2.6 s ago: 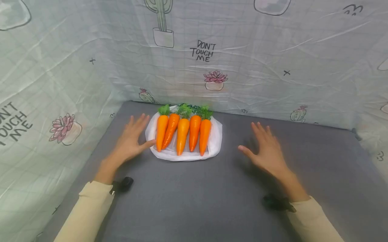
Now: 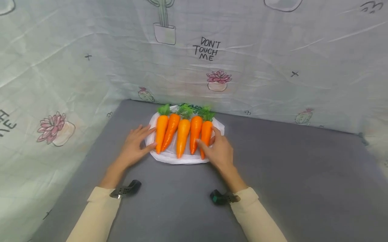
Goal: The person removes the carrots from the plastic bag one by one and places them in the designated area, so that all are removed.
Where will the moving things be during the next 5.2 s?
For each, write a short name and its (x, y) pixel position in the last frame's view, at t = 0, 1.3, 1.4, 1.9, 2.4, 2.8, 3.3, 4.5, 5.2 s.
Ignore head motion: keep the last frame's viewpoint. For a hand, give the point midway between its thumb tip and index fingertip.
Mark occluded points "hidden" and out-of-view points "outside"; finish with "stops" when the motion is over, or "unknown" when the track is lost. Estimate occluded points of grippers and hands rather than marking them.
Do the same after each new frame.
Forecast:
orange carrot: (206, 135) (207, 136) (207, 135) (209, 133) (213, 131) (225, 127) (234, 128) (236, 134) (233, 137)
right hand: (204, 133) (207, 134) (207, 134) (208, 131) (213, 129) (224, 126) (234, 126) (236, 133) (233, 135)

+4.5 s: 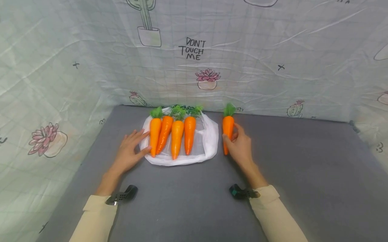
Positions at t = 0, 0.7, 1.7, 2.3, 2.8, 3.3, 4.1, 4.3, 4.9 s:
right hand: (228, 129) (226, 131) (226, 132) (226, 131) (227, 131) (228, 131) (216, 121) (207, 122) (196, 124)

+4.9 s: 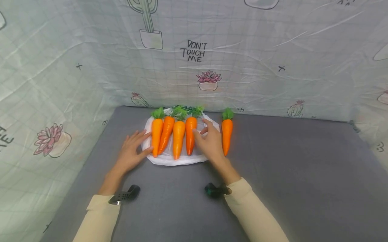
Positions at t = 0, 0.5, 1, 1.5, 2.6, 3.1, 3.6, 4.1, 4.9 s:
dark orange carrot: (191, 132) (191, 132) (191, 132) (191, 132) (191, 132) (192, 132) (192, 129) (200, 123) (224, 123)
right hand: (197, 125) (192, 127) (192, 129) (190, 130) (191, 131) (192, 130) (192, 128) (201, 122) (226, 121)

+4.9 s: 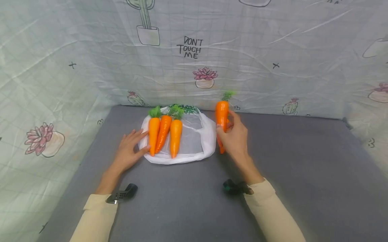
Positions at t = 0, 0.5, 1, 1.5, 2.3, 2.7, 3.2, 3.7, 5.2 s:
dark orange carrot: (221, 119) (235, 121) (237, 125) (237, 129) stops
right hand: (223, 118) (236, 120) (239, 124) (238, 129) stops

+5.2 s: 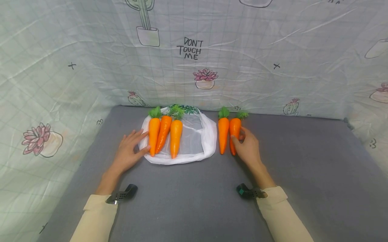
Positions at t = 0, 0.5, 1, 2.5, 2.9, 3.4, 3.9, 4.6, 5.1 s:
right hand: (236, 132) (238, 132) (235, 126) (179, 131) (177, 133) (175, 134) (174, 134) (177, 134) (177, 134)

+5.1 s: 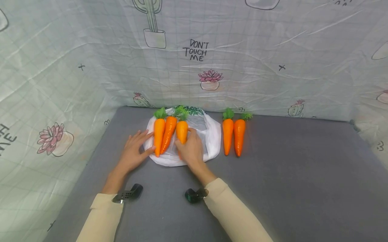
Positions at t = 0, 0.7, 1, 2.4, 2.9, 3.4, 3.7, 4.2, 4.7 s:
light orange carrot: (182, 136) (184, 132) (186, 128) (224, 122) (240, 119) (251, 121) (256, 124) (258, 129) (258, 132)
right hand: (182, 135) (184, 129) (186, 126) (225, 120) (242, 118) (254, 120) (258, 122) (261, 127) (261, 131)

